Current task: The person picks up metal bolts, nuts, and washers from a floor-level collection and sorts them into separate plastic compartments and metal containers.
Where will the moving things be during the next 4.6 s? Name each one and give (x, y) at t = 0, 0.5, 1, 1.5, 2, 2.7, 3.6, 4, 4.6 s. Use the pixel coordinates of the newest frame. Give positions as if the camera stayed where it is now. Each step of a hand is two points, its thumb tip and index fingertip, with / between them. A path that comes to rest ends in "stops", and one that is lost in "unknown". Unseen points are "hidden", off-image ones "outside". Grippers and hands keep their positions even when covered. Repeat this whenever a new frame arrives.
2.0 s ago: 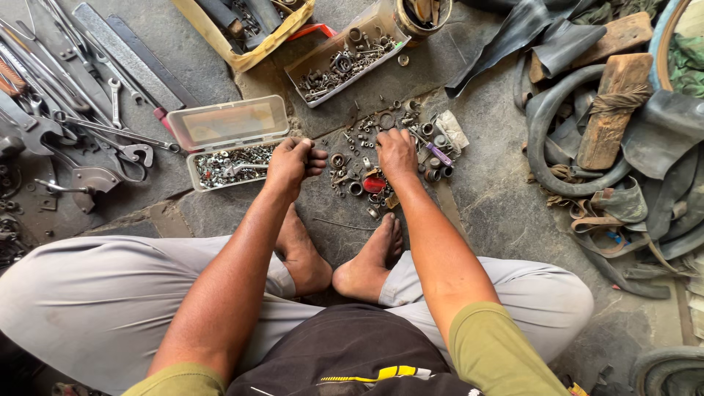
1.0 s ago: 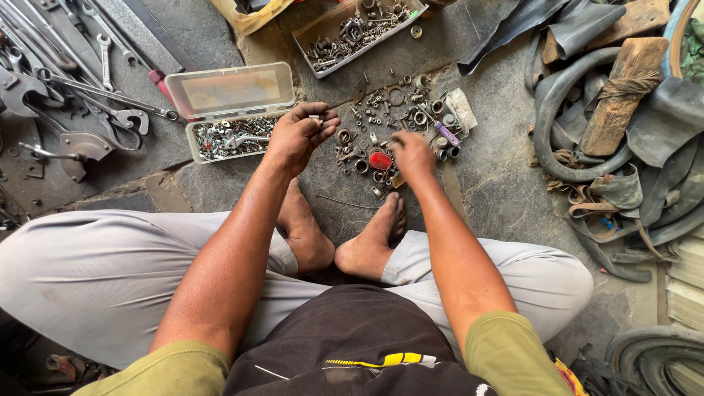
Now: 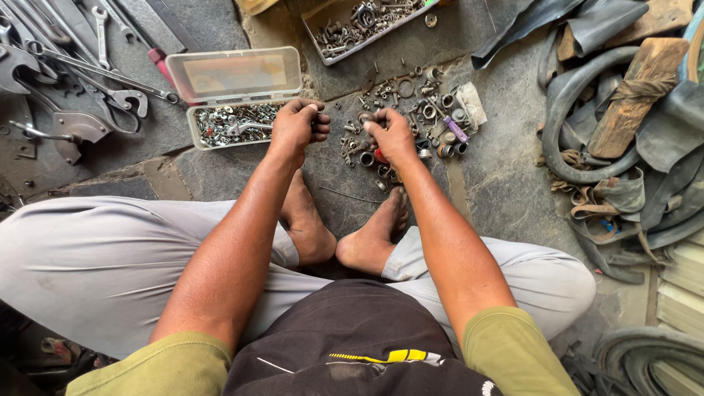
clear lidless plastic tray of bolts: (368, 22) (368, 22) (368, 22) (366, 29) (354, 48) stops
round metal bearing cup: (367, 118) (374, 35) hidden hidden hidden hidden hidden hidden hidden
left hand: (311, 109)/(320, 107) (312, 112)/(321, 111) (314, 110)/(323, 112) (315, 113)/(324, 109) (314, 112)/(324, 107) (306, 93)/(338, 98) (313, 119)/(324, 112) (311, 127)/(321, 122) (317, 115)/(316, 128)
right hand: (367, 124)/(370, 122) (376, 34)/(375, 42) (365, 30)/(388, 42) (397, 57)/(397, 51) (404, 100)/(398, 91) (391, 119)/(378, 115) (384, 125)/(381, 119) (382, 100)/(383, 90) (349, 149)/(357, 145)

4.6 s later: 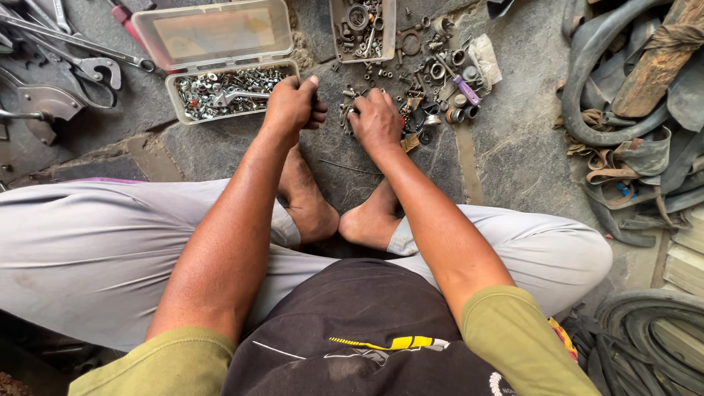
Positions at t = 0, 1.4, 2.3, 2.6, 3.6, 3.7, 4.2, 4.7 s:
left hand: (314, 79)/(313, 94) (330, 78)/(330, 93) (305, 91)/(318, 83) (307, 91)/(315, 81) (317, 95)/(327, 90) (318, 95)/(328, 89) (319, 99)/(330, 94) (320, 100)/(332, 96)
right hand: (351, 115)/(360, 110) (346, 97)/(344, 85) (389, 46)/(391, 38) (366, 143)/(367, 115) (407, 129)/(412, 106) (415, 125)/(417, 107) (408, 133)/(410, 130) (392, 151)/(396, 136)

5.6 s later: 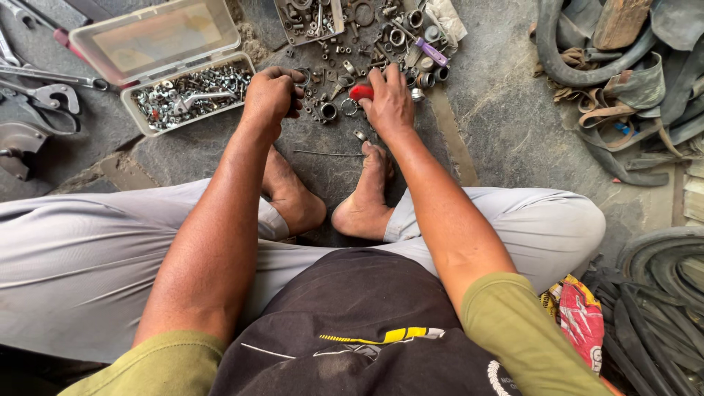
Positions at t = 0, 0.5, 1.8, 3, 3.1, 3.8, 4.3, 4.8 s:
red oval reflector: (362, 92) (405, 106) (355, 124) stops
right hand: (364, 103)/(372, 80) (415, 109)/(418, 98) (400, 97)/(395, 85) (409, 100)/(405, 89) (396, 102)/(392, 91) (386, 91)/(387, 88) (376, 79)/(374, 68) (374, 89)/(373, 84)

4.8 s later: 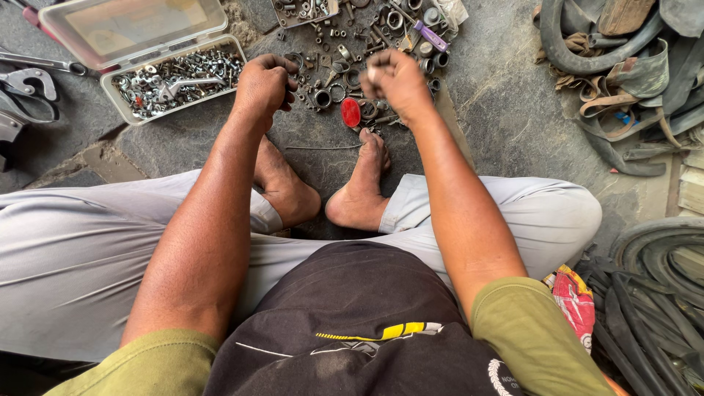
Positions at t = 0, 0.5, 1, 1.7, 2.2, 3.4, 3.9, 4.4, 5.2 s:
right hand: (370, 75)/(369, 70) (405, 69)/(404, 50) (415, 64)/(416, 48) (398, 61)/(403, 47) (395, 59)/(399, 55) (389, 66)/(388, 60) (393, 77)/(385, 70) (385, 56)/(391, 55) (431, 26)/outside

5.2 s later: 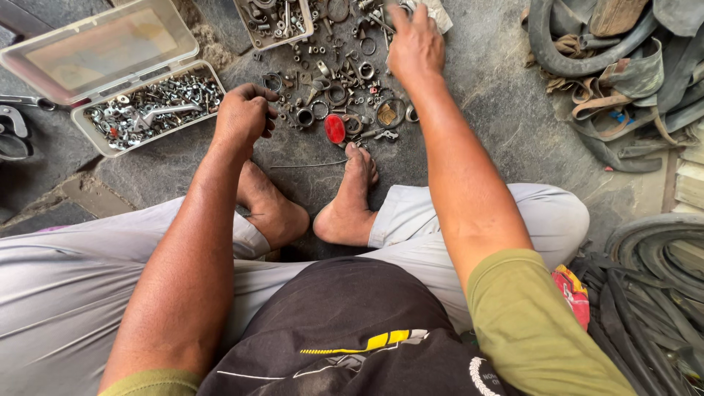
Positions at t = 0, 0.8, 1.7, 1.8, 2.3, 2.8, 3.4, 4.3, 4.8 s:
left hand: (260, 105)/(275, 100) (264, 106)/(277, 99) (262, 107)/(276, 101) (262, 106)/(277, 100) (264, 102)/(278, 101) (281, 114)/(287, 114) (290, 134)/(291, 136) (275, 112)/(287, 108) (268, 108)/(279, 106)
right hand: (406, 39)/(397, 8) (387, 33)/(373, 6) outside (380, 1)/outside (333, 15)/outside (254, 59)/(251, 51) (216, 81)/(210, 69) outside (363, 20)/(354, 1)

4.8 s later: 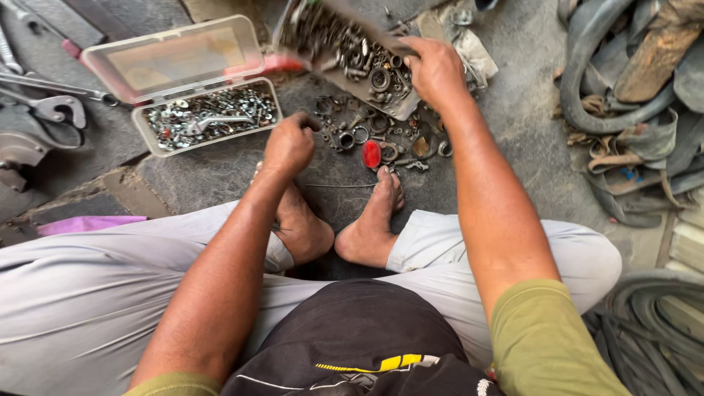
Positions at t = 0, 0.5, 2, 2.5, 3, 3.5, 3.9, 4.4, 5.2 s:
clear lidless plastic tray of bolts: (352, 57) (360, 78) stops
left hand: (306, 129)/(317, 128) (281, 110)/(285, 110) (294, 104)/(284, 92) stops
right hand: (408, 60)/(403, 42) (379, 78)/(366, 63) (344, 95)/(330, 76) (334, 83)/(333, 74) (362, 97)/(365, 93) (353, 96)/(349, 74) (346, 89)/(334, 79) (338, 94)/(316, 81) (345, 102)/(323, 96)

